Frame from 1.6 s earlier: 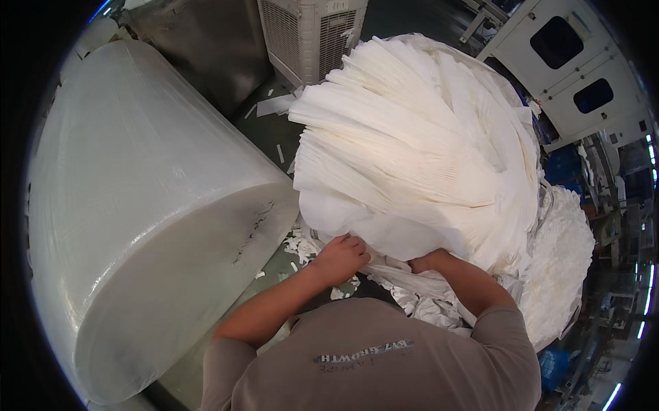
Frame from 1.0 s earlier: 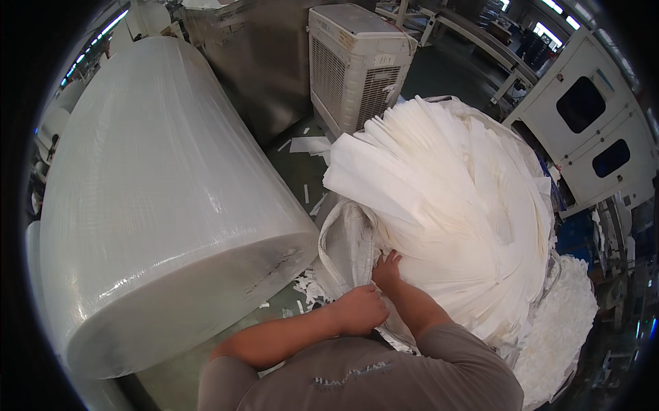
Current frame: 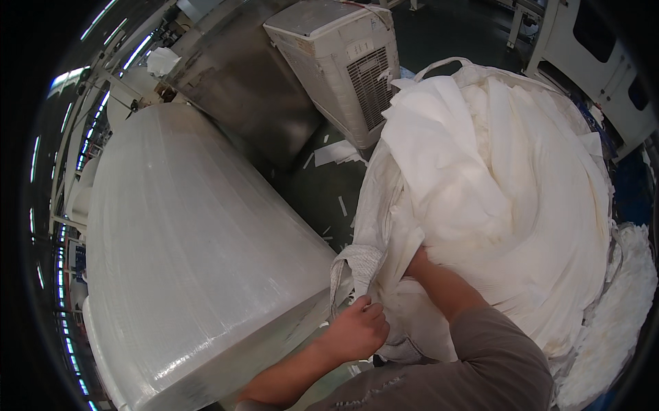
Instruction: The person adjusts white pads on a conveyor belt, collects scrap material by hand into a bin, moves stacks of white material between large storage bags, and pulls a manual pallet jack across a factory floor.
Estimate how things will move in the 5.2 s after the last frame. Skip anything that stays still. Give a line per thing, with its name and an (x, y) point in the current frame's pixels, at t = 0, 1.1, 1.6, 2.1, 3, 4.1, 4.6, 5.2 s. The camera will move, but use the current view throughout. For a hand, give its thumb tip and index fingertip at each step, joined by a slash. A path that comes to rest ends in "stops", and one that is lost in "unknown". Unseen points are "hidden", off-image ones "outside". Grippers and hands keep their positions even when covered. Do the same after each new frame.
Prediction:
pile of white fabric sheets: (494, 206) (439, 185) (411, 214) (411, 214) hidden hidden hidden hidden
large white woven bulk bag: (383, 241) (367, 230) (378, 249) (378, 249) (378, 249) hidden hidden hidden
left hand: (374, 333)/(370, 333) (355, 332)/(351, 334) (361, 346)/(362, 329) (322, 383)/(311, 371) outside outside outside (210, 406)/(213, 407)
right hand: (390, 277)/(396, 249) (420, 184)/(425, 159) (437, 186)/(434, 178) (294, 280)/(281, 247) (335, 322)/(334, 313) (244, 410)/(245, 406) (227, 389)/(229, 384) (183, 359)/(185, 355)

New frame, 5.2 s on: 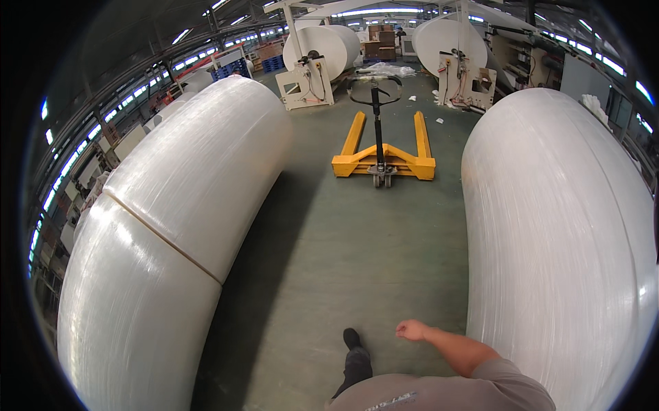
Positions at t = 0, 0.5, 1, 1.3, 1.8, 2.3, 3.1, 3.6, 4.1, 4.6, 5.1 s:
yellow manual pallet jack: (384, 156) (384, 156) (384, 156) (384, 156) (382, 133) (383, 120) (382, 108) (367, 103) (355, 105) (350, 107) (350, 107)
left hand: (313, 402)/(312, 403) (319, 301)/(316, 304) (330, 259)/(327, 262) (322, 225)/(322, 228) (349, 89)/(347, 86) (353, 85)/(353, 88) (349, 78)/(349, 80) (342, 77)/(338, 75) (342, 121)/(338, 123) (393, 155)/(396, 160) (395, 163)/(398, 168)
right hand: (395, 335)/(397, 331) (443, 324)/(448, 323) (434, 272)/(433, 275) (415, 167)/(417, 167) (398, 83)/(399, 84) (397, 83)/(400, 83) (382, 69)/(383, 71) (368, 65)/(368, 68) (352, 65)/(352, 68) (350, 70)/(350, 72) (338, 83)/(340, 82)

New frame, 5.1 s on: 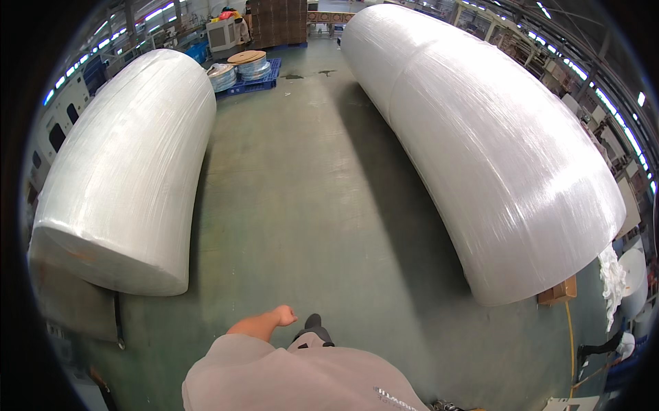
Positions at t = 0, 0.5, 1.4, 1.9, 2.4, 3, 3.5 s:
left hand: (297, 319)/(292, 317) (281, 282)/(277, 282) (260, 218)/(260, 224) (231, 167)/(230, 173) (241, 136)/(239, 141) (233, 123)/(232, 126) (210, 65)/(207, 63)
right hand: outside (388, 343)/(389, 343) (304, 141)/(304, 141) (351, 171)/(352, 174) (309, 109)/(312, 112) (286, 97)/(289, 99) (270, 87)/(272, 88)

